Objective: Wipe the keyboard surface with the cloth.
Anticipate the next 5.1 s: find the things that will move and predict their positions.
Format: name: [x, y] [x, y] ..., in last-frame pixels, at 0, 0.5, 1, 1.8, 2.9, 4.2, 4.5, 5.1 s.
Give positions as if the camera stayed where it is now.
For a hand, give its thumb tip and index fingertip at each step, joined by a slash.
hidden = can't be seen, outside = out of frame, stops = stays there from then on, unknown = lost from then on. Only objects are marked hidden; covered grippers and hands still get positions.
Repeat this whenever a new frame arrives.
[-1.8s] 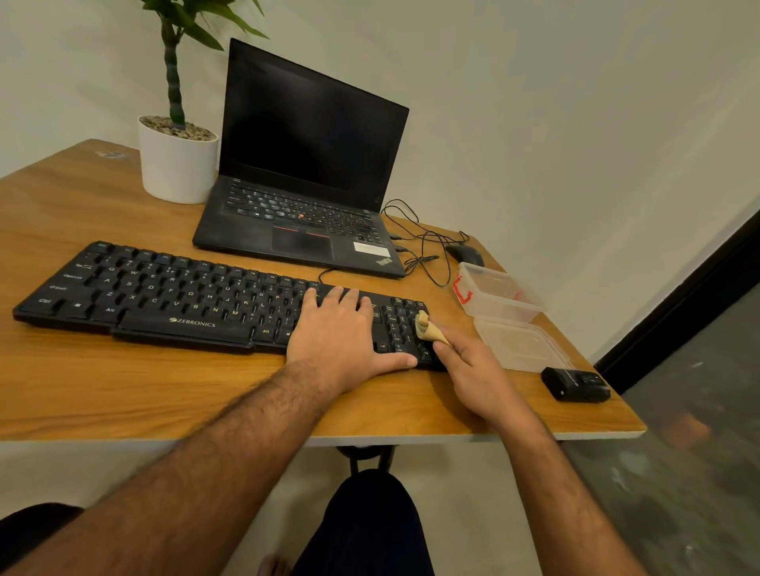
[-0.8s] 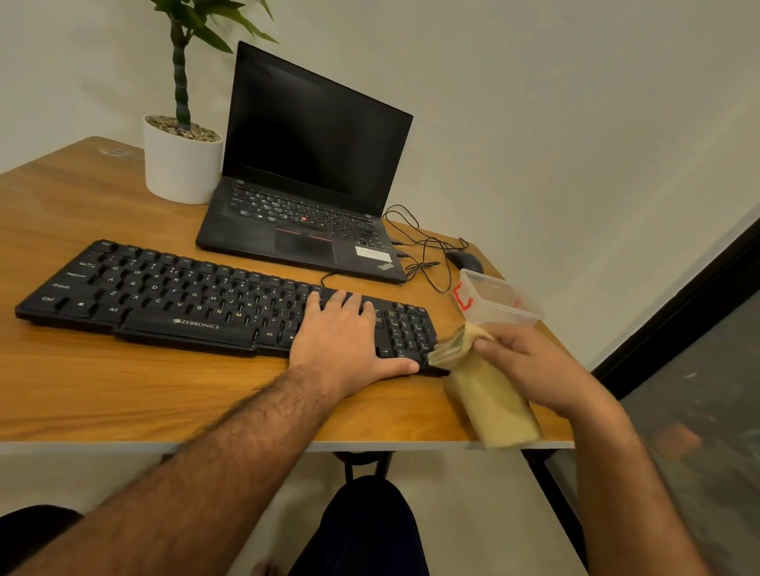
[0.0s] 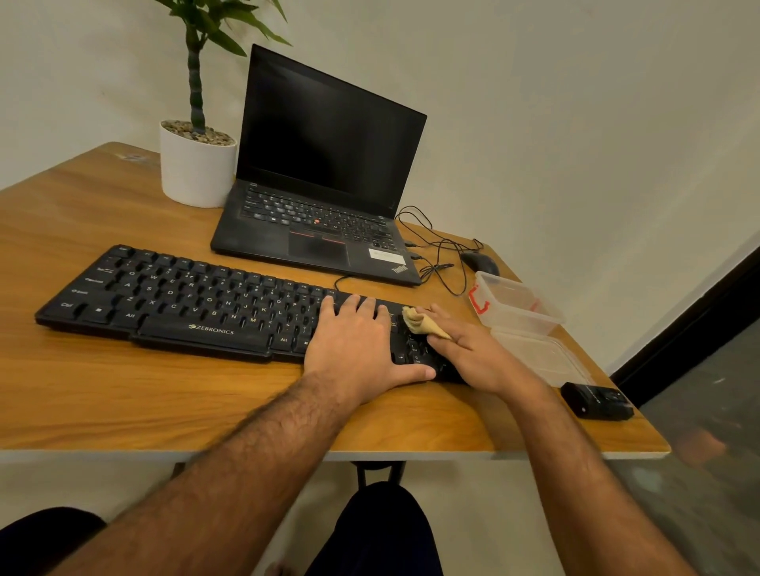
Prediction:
yellow cleaning cloth: [423, 323] [423, 318] [414, 324] [409, 331] [435, 384] [387, 273] [364, 311] [427, 304]
left hand: [434, 370]/[383, 302] [434, 372]/[382, 301] [434, 375]/[382, 302] [408, 371]/[364, 303] [408, 371]/[364, 304] [351, 362]/[310, 290] stops
right hand: [427, 336]/[415, 306] [424, 328]/[421, 299] [417, 334]/[412, 300] [415, 346]/[406, 307] [437, 401]/[420, 356] [385, 279]/[383, 267] [369, 328]/[361, 290] [423, 286]/[415, 296]

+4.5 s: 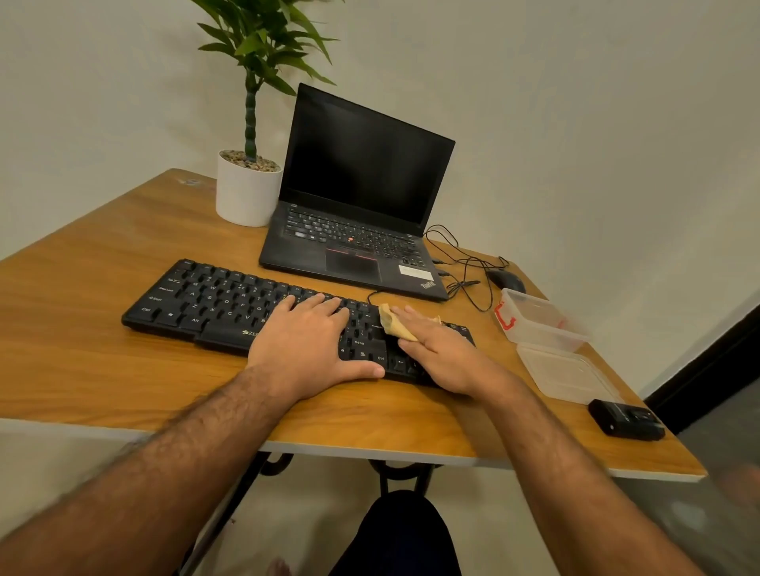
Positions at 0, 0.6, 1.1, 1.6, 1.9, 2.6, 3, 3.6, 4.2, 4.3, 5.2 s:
yellow cleaning cloth: [397, 323] [456, 317] [404, 304] [390, 309] [388, 308] [401, 343] [402, 346] [414, 338] [391, 344] [393, 353] [403, 304]
left hand: [386, 369]/[347, 304] [385, 370]/[347, 303] [385, 371]/[347, 304] [385, 369]/[346, 304] [384, 373]/[347, 305] [386, 374]/[347, 304] [386, 374]/[347, 304] [386, 374]/[347, 304] [386, 373]/[346, 305] [386, 374]/[346, 306] [371, 367]/[324, 294]
right hand: [401, 339]/[394, 303] [453, 301]/[445, 309] [404, 308]/[402, 312] [404, 302]/[386, 298] [401, 307]/[383, 296] [418, 341]/[394, 336] [417, 344]/[395, 338] [422, 344]/[412, 347] [398, 351]/[386, 346] [398, 360]/[383, 352] [396, 283]/[387, 290]

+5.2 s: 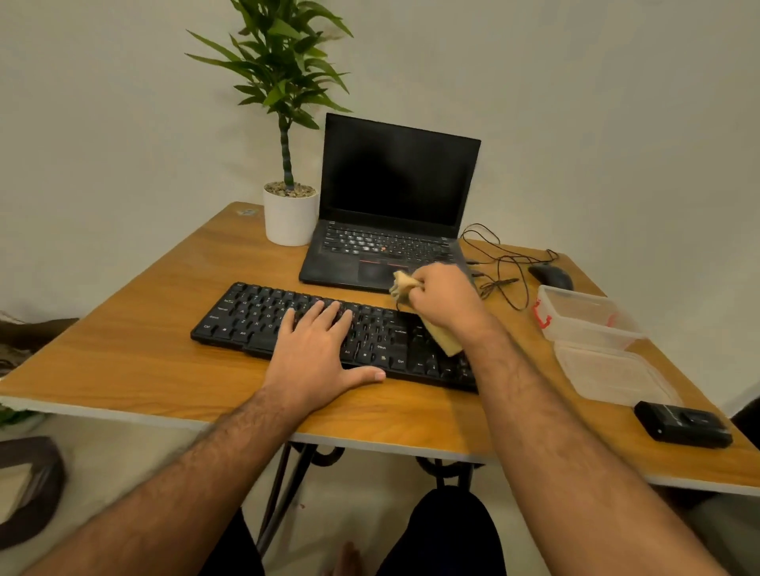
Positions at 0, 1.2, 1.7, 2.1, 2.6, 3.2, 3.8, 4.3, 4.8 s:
yellow cleaning cloth: [422, 309] [393, 314] [374, 320] [377, 329] [377, 340] [410, 341] [395, 340] [364, 352] [391, 328]
left hand: [388, 369]/[349, 304] [384, 362]/[341, 306] [387, 364]/[341, 307] [385, 364]/[340, 306] [385, 367]/[339, 310] [347, 370]/[326, 307] stops
right hand: [413, 290]/[407, 297] [394, 316]/[395, 323] [380, 323]/[378, 330] [381, 329]/[379, 331] [384, 342]/[375, 340] [413, 347]/[404, 345] [382, 323]/[379, 328] [375, 357]/[355, 345] [394, 326]/[389, 326]

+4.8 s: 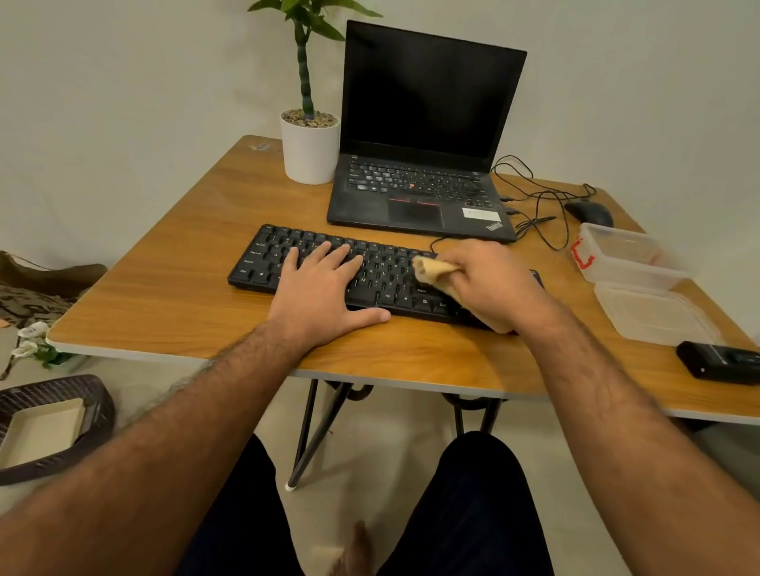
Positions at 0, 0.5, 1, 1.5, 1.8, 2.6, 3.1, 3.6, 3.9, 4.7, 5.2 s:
yellow cleaning cloth: [433, 272] [423, 259] [415, 249] [455, 259] [392, 239] [398, 246] [407, 242] [403, 251] [395, 261] [389, 259] [412, 272]
left hand: [392, 309]/[361, 249] [395, 306]/[362, 251] [395, 306]/[362, 252] [393, 305]/[362, 250] [393, 302]/[361, 249] [392, 301]/[360, 249] [393, 301]/[360, 249] [393, 301]/[359, 249] [392, 301]/[359, 249] [365, 301]/[332, 242] [357, 306]/[326, 240]
right hand: [438, 270]/[431, 270] [424, 261]/[413, 258] [419, 249]/[408, 252] [444, 226]/[441, 230] [405, 242]/[388, 240] [410, 244]/[388, 241] [409, 245]/[399, 248] [393, 244]/[388, 251] [381, 253]/[368, 255] [385, 261]/[380, 268] [392, 257]/[382, 266]

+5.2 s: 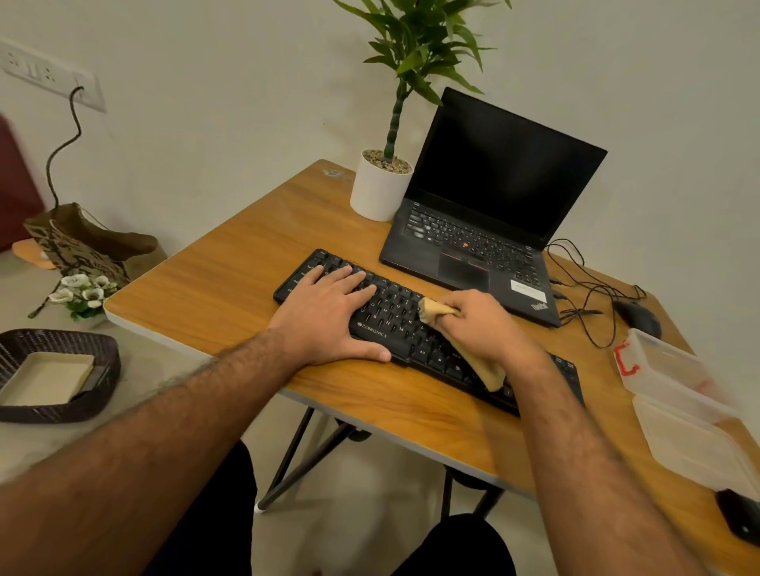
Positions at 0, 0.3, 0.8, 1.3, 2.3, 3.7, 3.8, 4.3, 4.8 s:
yellow cleaning cloth: [452, 334] [420, 316] [438, 331] [417, 319] [424, 340] [450, 327] [435, 309] [424, 295] [424, 291]
left hand: [393, 355]/[376, 279] [394, 358]/[376, 282] [396, 357]/[377, 281] [401, 355]/[377, 282] [402, 357]/[377, 281] [375, 343]/[354, 273] stops
right hand: [436, 314]/[424, 320] [416, 313]/[407, 316] [425, 313]/[425, 327] [412, 320]/[407, 320] [414, 337]/[405, 338] [436, 293]/[432, 301] [430, 288]/[427, 294] [420, 288]/[414, 290] [421, 280]/[420, 289]

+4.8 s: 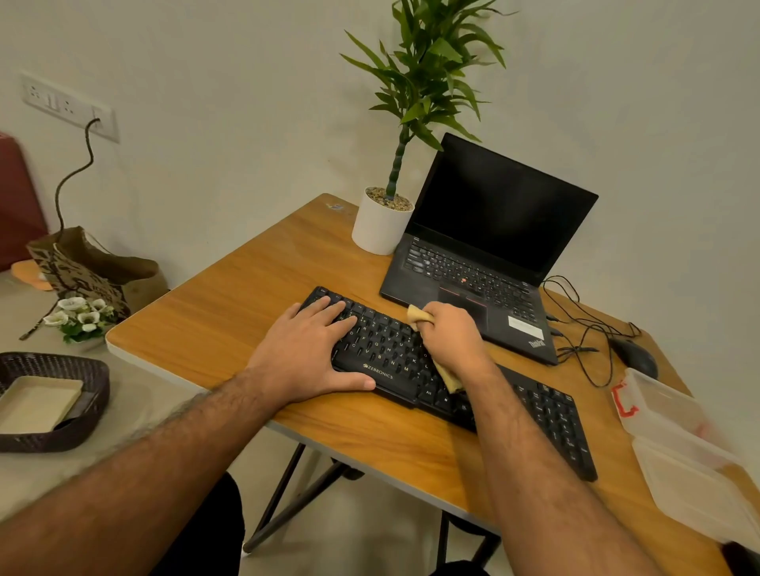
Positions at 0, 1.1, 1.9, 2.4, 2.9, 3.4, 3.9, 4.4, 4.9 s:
yellow cleaning cloth: [424, 327] [388, 311] [411, 334] [421, 340] [405, 338] [398, 327] [421, 367] [395, 349] [399, 372]
right hand: [421, 316]/[420, 325] [380, 313]/[375, 315] [400, 321]/[383, 316] [403, 324]/[396, 325] [396, 321]/[385, 323] [394, 312]/[388, 312] [396, 356]/[393, 359] [387, 349]/[378, 345] [402, 383]/[383, 374]

